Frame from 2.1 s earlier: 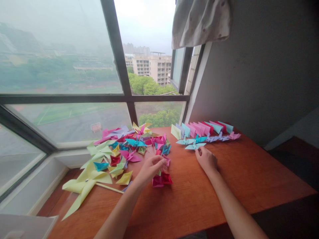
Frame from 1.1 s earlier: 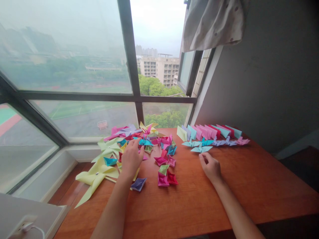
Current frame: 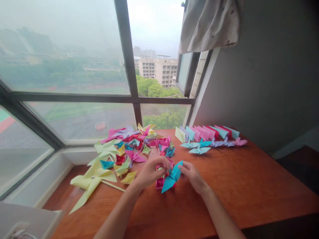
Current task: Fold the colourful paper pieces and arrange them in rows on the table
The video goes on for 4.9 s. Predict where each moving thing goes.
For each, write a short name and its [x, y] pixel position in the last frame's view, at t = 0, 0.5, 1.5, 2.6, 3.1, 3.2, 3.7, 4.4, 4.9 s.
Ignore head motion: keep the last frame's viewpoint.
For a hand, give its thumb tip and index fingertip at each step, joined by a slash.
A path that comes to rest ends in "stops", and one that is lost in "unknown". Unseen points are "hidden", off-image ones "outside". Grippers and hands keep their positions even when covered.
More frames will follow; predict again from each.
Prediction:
teal paper crane: [173, 177] [176, 167] [180, 172] [179, 170] [181, 173] [181, 173] [181, 174] [180, 171] [178, 166]
left hand: [170, 168]/[170, 171] [174, 169]/[174, 171] [175, 172]/[173, 175] [175, 172]/[170, 176] [177, 174]/[174, 178] [177, 174]/[174, 177] [176, 173]/[174, 176] [175, 171]/[173, 174] [173, 166]/[170, 174]
right hand: [179, 166]/[177, 174] [183, 166]/[182, 172] [188, 171]/[186, 171] [187, 165]/[184, 161] [188, 170]/[187, 166] [189, 172]/[188, 165] [191, 173]/[191, 172] [189, 168]/[187, 164] [190, 163]/[190, 160]

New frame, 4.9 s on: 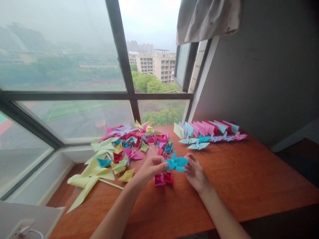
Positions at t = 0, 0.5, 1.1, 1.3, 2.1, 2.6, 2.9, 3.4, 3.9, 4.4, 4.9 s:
teal paper crane: [175, 163] [171, 159] [180, 154] [194, 151] [212, 146] stops
pink paper crane: [133, 154] [133, 154] [133, 154] [133, 154] [133, 154] [133, 154] [133, 154] [133, 154] [133, 154] [135, 155] [144, 146]
left hand: [170, 164]/[167, 171] [169, 159]/[168, 168] [164, 155]/[167, 166] [165, 156]/[167, 167] [169, 159]/[170, 168] [169, 159]/[169, 169] [170, 160]/[169, 169] [169, 159]/[169, 169] [167, 158]/[168, 168] [136, 151]/[131, 154] [140, 148]/[140, 149]
right hand: [188, 159]/[188, 156] [188, 156]/[189, 154] [186, 159]/[186, 162] [201, 158]/[201, 161] [216, 150]/[216, 152] [215, 148]/[215, 150] [214, 149]/[214, 150] [213, 149]/[214, 152] [214, 151]/[215, 156] [199, 159]/[200, 166] [199, 158]/[198, 165]

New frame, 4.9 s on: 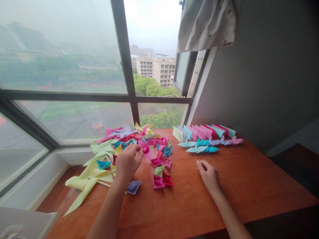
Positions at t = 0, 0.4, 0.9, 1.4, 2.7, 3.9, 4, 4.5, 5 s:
pink paper crane: [145, 149] [168, 161] [174, 166] [173, 169] [176, 181] [179, 181] [179, 180] [178, 167] [177, 164]
left hand: [140, 150]/[140, 152] [162, 161]/[164, 162] [166, 163]/[165, 154] [170, 170]/[173, 170] [171, 185]/[170, 188] [172, 183]/[171, 188] [172, 181]/[171, 187] [172, 168]/[170, 175] [173, 166]/[172, 171]
right hand: [198, 162]/[197, 169] [174, 165]/[169, 164] [176, 168]/[174, 170] [179, 172]/[176, 175] [184, 181]/[180, 183] [191, 179]/[188, 180] [190, 178]/[189, 183] [193, 163]/[190, 165] [180, 171]/[178, 173]

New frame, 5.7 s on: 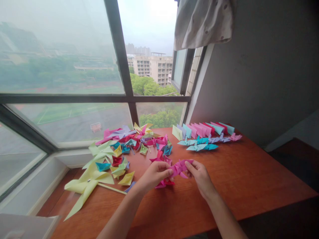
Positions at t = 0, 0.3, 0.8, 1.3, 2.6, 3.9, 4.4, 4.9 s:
pink paper crane: [180, 168] [180, 168] [178, 163] [193, 159] [222, 145] stops
left hand: [176, 171]/[174, 178] [176, 172]/[174, 178] [174, 166]/[173, 171] [174, 165]/[175, 173] [173, 163]/[174, 171] [172, 162]/[173, 170] [158, 154]/[159, 157] [158, 151]/[158, 150]
right hand: [186, 162]/[183, 167] [186, 162]/[184, 168] [182, 173]/[181, 171] [197, 165]/[197, 166] [225, 148]/[225, 149] [223, 147]/[226, 143] [183, 154]/[182, 158] [182, 158]/[180, 162]

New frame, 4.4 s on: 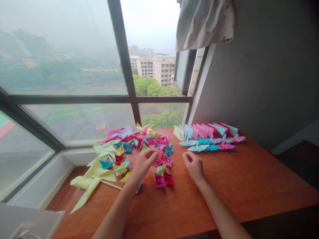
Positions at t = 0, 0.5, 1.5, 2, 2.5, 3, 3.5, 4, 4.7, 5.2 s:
pink paper crane: [153, 142] [155, 141] [167, 147] [182, 157] [179, 161] [175, 164] [178, 166] [170, 154] [174, 159] [199, 150]
left hand: [158, 153]/[160, 156] [159, 150]/[160, 150] [166, 158]/[169, 155] [174, 164]/[179, 156] [173, 166]/[175, 168] [172, 168]/[172, 173] [174, 168]/[172, 174] [167, 158]/[165, 164] [173, 167]/[173, 171] [173, 163]/[173, 169]
right hand: [184, 155]/[183, 158] [183, 159]/[181, 162] [181, 160]/[179, 156] [184, 156]/[181, 155] [181, 162]/[176, 162] [179, 166]/[177, 167] [187, 164]/[185, 167] [189, 155]/[188, 159] [178, 163]/[178, 165] [203, 155]/[202, 155]

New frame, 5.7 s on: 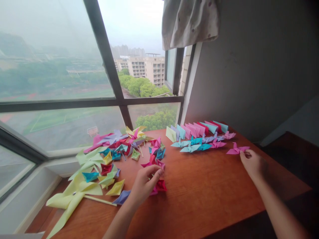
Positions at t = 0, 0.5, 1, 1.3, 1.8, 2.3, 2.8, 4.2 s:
pink paper crane: [237, 150] [231, 144] stops
left hand: [164, 170]/[164, 176] [162, 171]/[164, 176] [162, 171]/[164, 176] [163, 171]/[164, 176] [159, 169]/[161, 174] [149, 164]/[151, 168] [146, 161]/[148, 161] [152, 150]/[155, 149]
right hand: [242, 152]/[242, 154] [233, 147]/[233, 149] [230, 145]/[231, 147] [231, 146]/[231, 147] [229, 147]/[230, 146] [166, 161]/[165, 164] stops

